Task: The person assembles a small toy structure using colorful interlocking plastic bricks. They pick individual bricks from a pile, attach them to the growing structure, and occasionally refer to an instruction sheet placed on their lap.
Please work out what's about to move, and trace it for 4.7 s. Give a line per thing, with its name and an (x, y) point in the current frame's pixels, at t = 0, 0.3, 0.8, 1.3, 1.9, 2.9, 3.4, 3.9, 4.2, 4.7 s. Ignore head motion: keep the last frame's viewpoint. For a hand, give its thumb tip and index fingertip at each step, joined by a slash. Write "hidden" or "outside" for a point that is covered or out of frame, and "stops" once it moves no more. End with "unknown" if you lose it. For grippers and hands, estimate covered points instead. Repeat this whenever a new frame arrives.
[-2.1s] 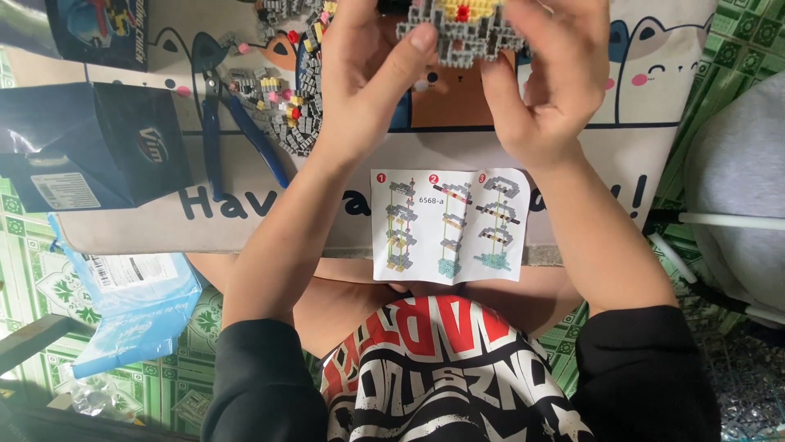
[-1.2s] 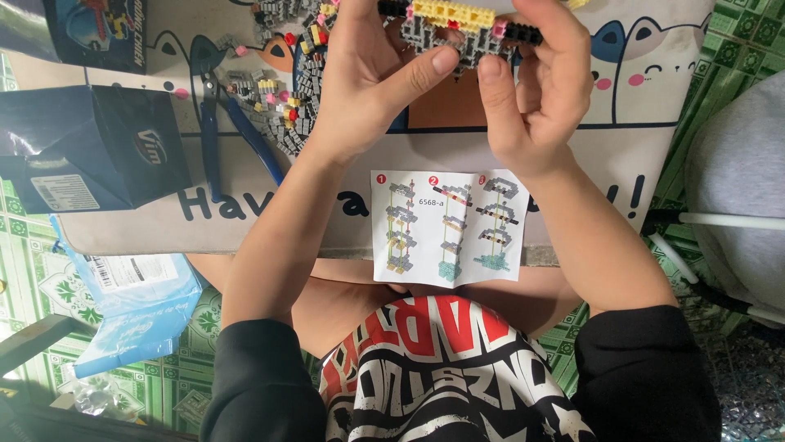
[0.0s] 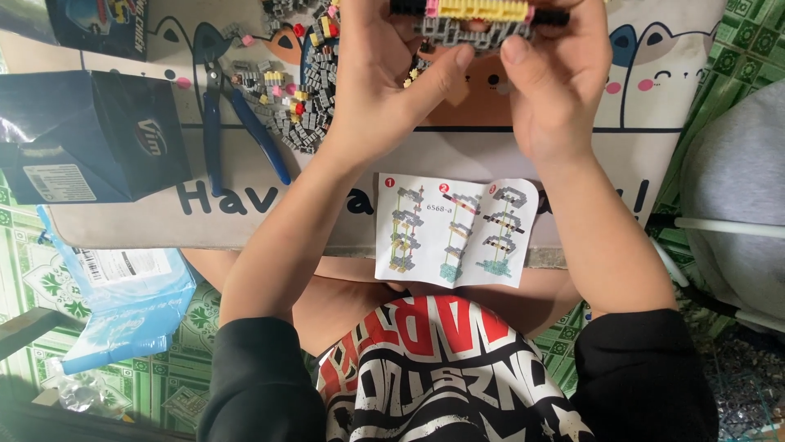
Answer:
gray, yellow and pink brick model: (476, 17) (479, 21) (475, 29) (479, 29) (478, 28) (488, 23) (480, 23) (486, 33) (482, 43) (474, 44)
left hand: (466, 61)/outside (468, 64)/outside (477, 61)/(472, 14) (482, 62)/(479, 16) (484, 59)/(473, 16) (463, 58)/outside (466, 46)/(463, 3) (461, 42)/(475, 13) (463, 39)/(470, 13) (464, 37)/(464, 21)
right hand: (508, 52)/outside (524, 48)/outside (503, 49)/outside (503, 49)/outside (505, 46)/outside (528, 31)/outside (524, 35)/outside (496, 37)/(516, 6) (484, 43)/(509, 4) (478, 37)/(491, 28)

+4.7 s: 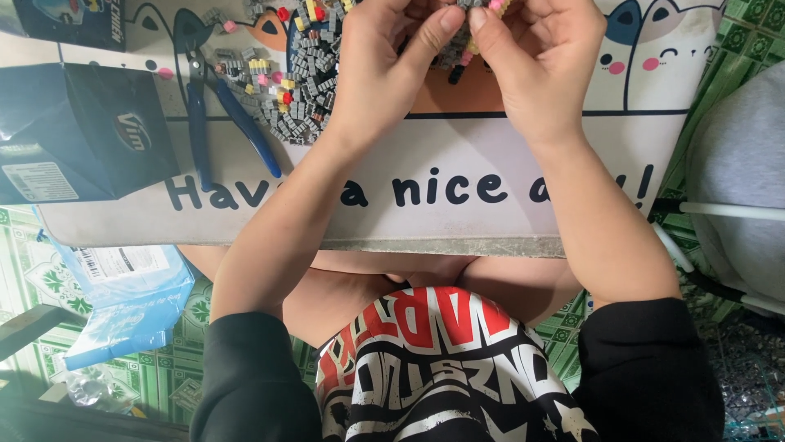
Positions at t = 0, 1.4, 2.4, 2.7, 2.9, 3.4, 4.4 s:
gray, yellow and pink brick model: (469, 27) (453, 17) (421, 22) (442, 20) (457, 26) (455, 24) (470, 4)
left hand: (458, 19)/(458, 2) outside outside outside (436, 7)/outside outside (452, 22)/(431, 14)
right hand: (473, 19)/(487, 9) (506, 3)/outside (491, 28)/outside (493, 19)/outside (499, 14)/outside (510, 9)/outside (513, 7)/outside

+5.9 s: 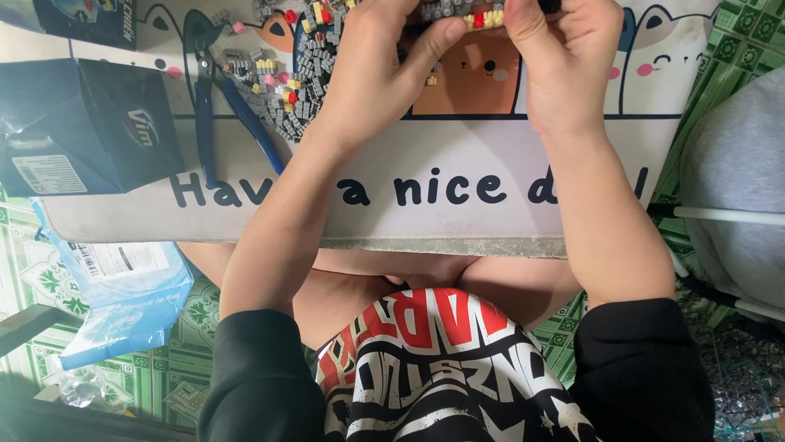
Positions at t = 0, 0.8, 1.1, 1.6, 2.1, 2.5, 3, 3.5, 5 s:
gray, yellow and pink brick model: (472, 12) (472, 21) (471, 25) (481, 26) (486, 25) (491, 23) (510, 17) (499, 12) (493, 13)
left hand: (461, 26)/(449, 5) (451, 22)/(453, 8) (464, 37)/outside (448, 17)/(459, 31) (450, 23)/outside (431, 8)/(455, 14) (466, 41)/(478, 8) (460, 36)/(462, 8) (446, 23)/(444, 9)
right hand: (509, 7)/outside (501, 16)/(499, 6) (493, 22)/(495, 33) (527, 10)/(514, 53) (537, 10)/(525, 49) outside/(523, 59) outside/(552, 67) (465, 37)/outside (486, 35)/outside

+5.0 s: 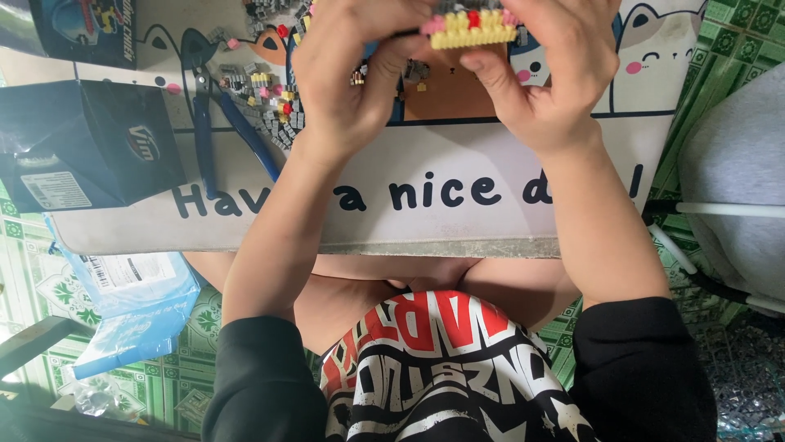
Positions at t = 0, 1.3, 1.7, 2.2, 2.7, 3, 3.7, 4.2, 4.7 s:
gray, yellow and pink brick model: (471, 21) (456, 21) (462, 32) (458, 33) (458, 35) (462, 31) (452, 12) outside (475, 18)
left hand: (426, 32)/(421, 19) (435, 41)/(422, 12) (440, 46)/(434, 31) (436, 44)/(427, 31) (434, 54)/(428, 30) (427, 47)/(425, 28) (407, 13)/outside outside (419, 7)/outside
right hand: (467, 42)/(499, 1) (515, 25)/(513, 14) (521, 34)/(520, 29) (508, 36)/(511, 32) (510, 42)/(515, 34) (513, 44)/(538, 11) (522, 16)/outside (684, 114)/(678, 88) (659, 90)/(648, 79)

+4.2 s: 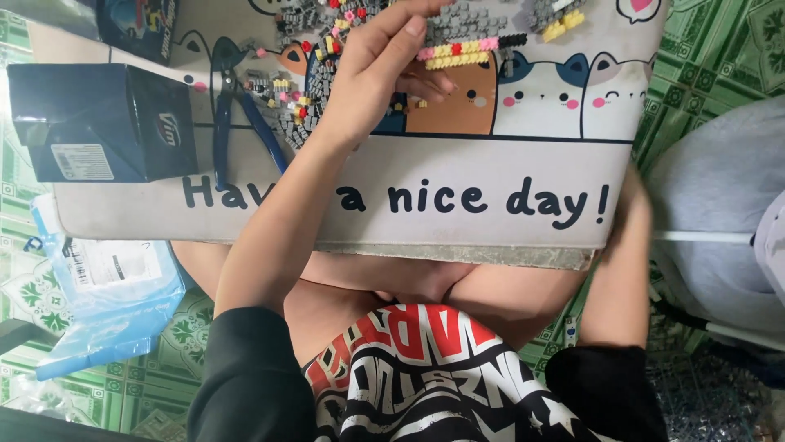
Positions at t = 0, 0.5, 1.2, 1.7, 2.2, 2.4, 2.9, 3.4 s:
gray, yellow and pink brick model: (464, 34) (466, 50) (456, 25) (486, 85) (454, 24) (431, 11) (532, 148) (518, 132)
white paper instruction sheet: hidden hidden (684, 85) (507, 133) (489, 193) (529, 178) (490, 254) (503, 181)
left hand: (415, 29)/(444, 7) (426, 37)/(454, 11) (408, 29)/outside (444, 70)/(485, 40) (404, 33)/outside (389, 22)/outside (496, 126)/(537, 112) (481, 112)/(512, 110)
right hand: (634, 160)/(627, 140) (610, 137)/(601, 129) (684, 128)/(755, 71) (511, 159)/(509, 122) (520, 224)/(497, 199) (556, 212)/(519, 183) (511, 280)/(492, 251) (519, 147)/(534, 80)

